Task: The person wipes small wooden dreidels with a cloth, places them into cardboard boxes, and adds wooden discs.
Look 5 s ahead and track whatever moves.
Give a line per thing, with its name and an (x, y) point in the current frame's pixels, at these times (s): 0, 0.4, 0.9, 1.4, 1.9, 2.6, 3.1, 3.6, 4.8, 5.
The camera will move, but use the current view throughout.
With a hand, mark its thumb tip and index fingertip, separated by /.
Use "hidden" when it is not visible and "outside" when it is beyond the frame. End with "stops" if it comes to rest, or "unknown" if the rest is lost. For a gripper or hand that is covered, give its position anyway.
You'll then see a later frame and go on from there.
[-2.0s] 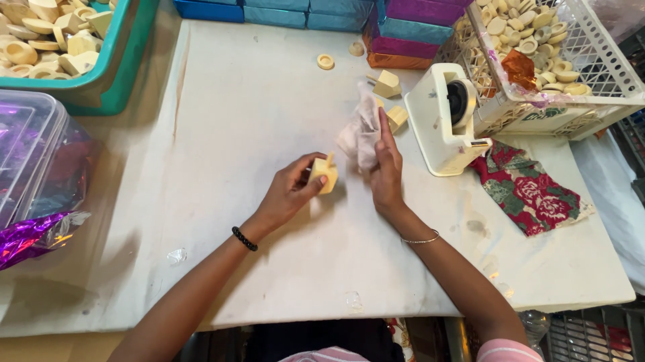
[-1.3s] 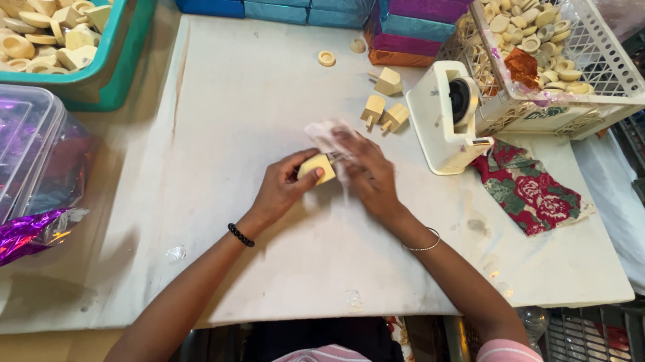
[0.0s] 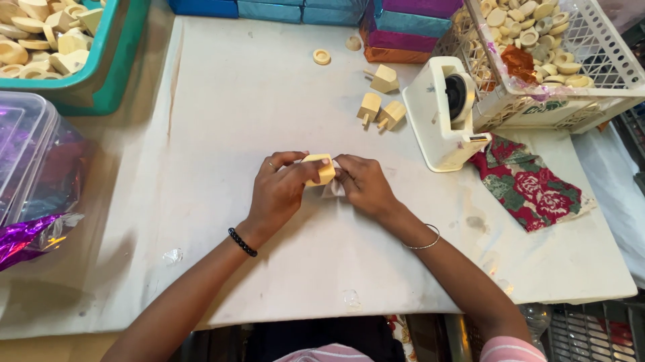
wooden dreidel: (319, 169) (325, 156) (320, 162) (321, 160) (311, 169) (320, 174) (267, 139) (294, 151) (280, 146) (283, 145)
pale pink cloth: (336, 183) (347, 159) (342, 167) (344, 163) (334, 170) (334, 190) (318, 178) (321, 187) (409, 196) (409, 196)
orange foil scrap: (518, 62) (518, 62) (518, 62) (518, 62) (518, 62) (518, 62) (518, 62) (518, 62) (528, 73) (601, 44)
left hand: (300, 176)/(319, 167) (301, 161)/(302, 146) (312, 177)/(313, 152) (323, 180)/(308, 132) (315, 172)/(321, 159) (314, 188)/(322, 177) (272, 150)/(275, 144) (292, 168)/(300, 159) (284, 168)/(286, 157) (289, 167)/(290, 156)
right hand: (343, 175)/(336, 172) (353, 161)/(347, 150) (352, 169)/(341, 154) (351, 167)/(344, 153) (345, 173)/(334, 158) (327, 175)/(318, 174) (323, 167)/(315, 171) (326, 182)/(321, 181) (550, 58)/(523, 83) (639, 41)/(615, 40)

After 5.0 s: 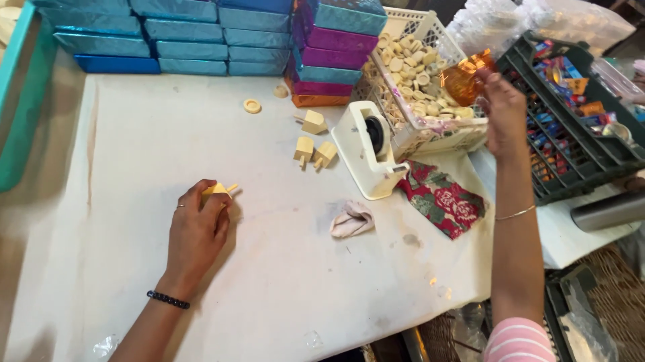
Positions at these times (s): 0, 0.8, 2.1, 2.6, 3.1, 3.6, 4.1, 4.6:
wooden dreidel: (217, 192) (221, 197) (213, 197) (213, 194) (136, 176) (127, 190) (135, 191) (135, 191)
bunch of wooden discs: hidden hidden hidden (411, 94) (346, 158) (292, 186) (303, 189) (295, 186)
wooden disc: hidden hidden hidden hidden hidden hidden (310, 198) (293, 227)
left hand: (225, 212)/(226, 201) (231, 215)/(234, 206) (219, 216)/(218, 195) (214, 216)/(220, 198) (144, 197)/(145, 177) (183, 194)/(183, 182) (257, 230)/(247, 193) (259, 241)/(259, 200)
right hand: (487, 77)/(473, 76) (515, 320)/(516, 323) (388, 109)/(386, 106) (403, 105)/(399, 97) (334, 174)/(332, 161) (288, 179)/(289, 173) (313, 148)/(285, 146) (318, 143)/(286, 144)

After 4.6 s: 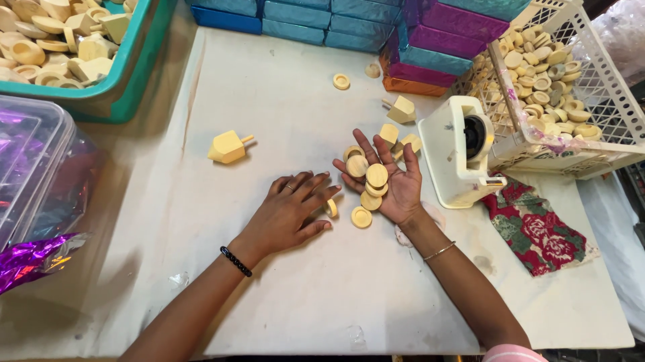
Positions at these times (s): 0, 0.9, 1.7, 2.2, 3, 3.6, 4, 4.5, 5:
bunch of wooden discs: (369, 179) (353, 203) (353, 203) hidden hidden hidden hidden hidden hidden
wooden disc: (332, 207) (328, 213) (332, 201) (318, 205) (312, 208) stops
wooden disc: hidden (330, 183) (289, 159) stops
wooden disc: hidden hidden (361, 197) (354, 177) (321, 160) (306, 179) (305, 183) (304, 190) (297, 192)
wooden disc: hidden (369, 198) (369, 198) (369, 198) (349, 172) (336, 155) (344, 151) stops
wooden disc: (361, 216) (361, 216) (361, 216) (361, 216) (361, 216) (361, 216) (361, 216) (361, 216) (351, 230)
left hand: (327, 227)/(337, 187) (320, 219)/(327, 199) (328, 217)/(332, 188) (323, 221)/(329, 191) (318, 224)/(320, 191) (293, 195)/(305, 172) (299, 197)/(302, 173) (289, 203)/(302, 190) (257, 186)/(277, 169)
right hand: (410, 142)/(378, 137) (408, 151)/(383, 139) (370, 165)/(357, 160) (362, 183)/(361, 170) (336, 153)/(332, 141) (334, 172)/(329, 164) (350, 220)/(349, 205) (364, 205)/(363, 200) (355, 244)/(350, 220)

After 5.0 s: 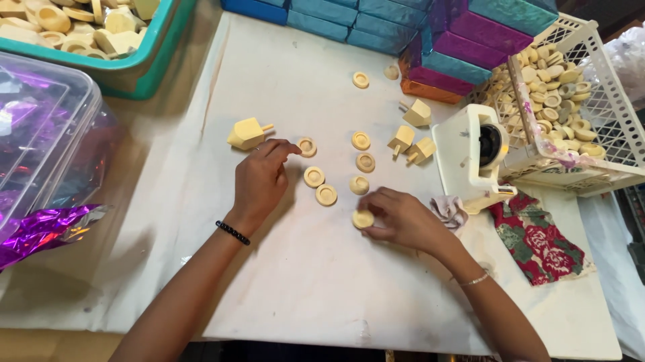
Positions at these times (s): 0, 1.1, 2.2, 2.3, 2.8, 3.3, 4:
bunch of wooden discs: hidden (365, 154) (394, 225) (397, 225) (408, 224) (404, 223) (418, 189)
wooden disc: (359, 185) (359, 185) (364, 178) (362, 161) (378, 104) (365, 92) (365, 92)
left hand: (275, 167)/(297, 152) (290, 169)/(300, 160) (377, 157)/(381, 136) (377, 136)/(379, 115) (392, 79)/(395, 56) (394, 139)/(397, 105) (393, 335)/(414, 306)
right hand: (366, 232)/(363, 208) (367, 164)/(355, 143) (388, 243)/(382, 224) (390, 241)/(385, 225) (399, 245)/(394, 228) (396, 241)/(390, 228) (414, 202)/(409, 180)

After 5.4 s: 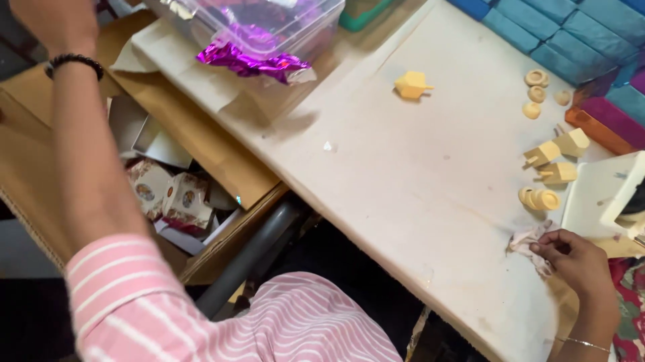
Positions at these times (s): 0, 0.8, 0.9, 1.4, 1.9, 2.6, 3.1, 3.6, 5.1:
pale pink cloth: (532, 244) (541, 261) (541, 256) (533, 242) (549, 250) (548, 247) (548, 268) (533, 260) (527, 243)
printed cardboard box lid: hidden (99, 128) (99, 128) (88, 136) (117, 133) (123, 87) hidden hidden (492, 133)
right hand: (534, 247)/(539, 247) (539, 261)/(542, 260) (537, 256)/(543, 256) (532, 243)/(539, 246) (550, 243)/(559, 249) (550, 246)/(553, 246) (557, 266)/(559, 264) (545, 261)/(553, 261) (544, 251)/(554, 250)

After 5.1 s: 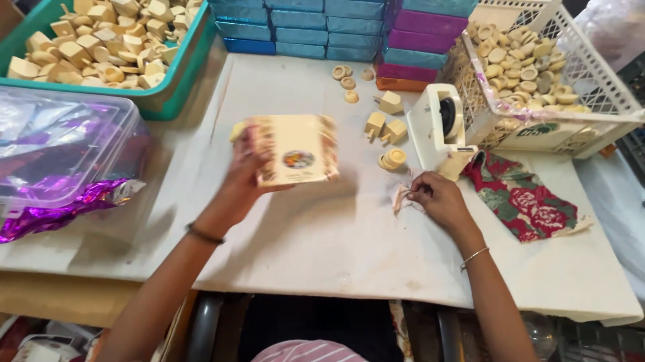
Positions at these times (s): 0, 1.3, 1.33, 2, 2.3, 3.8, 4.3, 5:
pale pink cloth: (405, 197) (363, 177) (353, 178) (317, 178) (338, 161) (345, 189) (363, 152) (329, 181)
printed cardboard box lid: (292, 150) (337, 164) (336, 168) (326, 174) (328, 177) (324, 140) (315, 162) (348, 178)
left hand: (260, 157)/(253, 130) (312, 149)/(347, 163) (311, 153)/(346, 169) (308, 155)/(334, 158) (311, 158)/(337, 161) (301, 150)/(304, 141) (286, 142)/(304, 137) (317, 172)/(345, 173)
right hand: (411, 199)/(416, 193) (375, 180)/(375, 172) (361, 184)/(357, 173) (318, 208)/(319, 175) (328, 186)/(335, 151) (345, 180)/(342, 169) (363, 169)/(365, 154) (318, 201)/(318, 163)

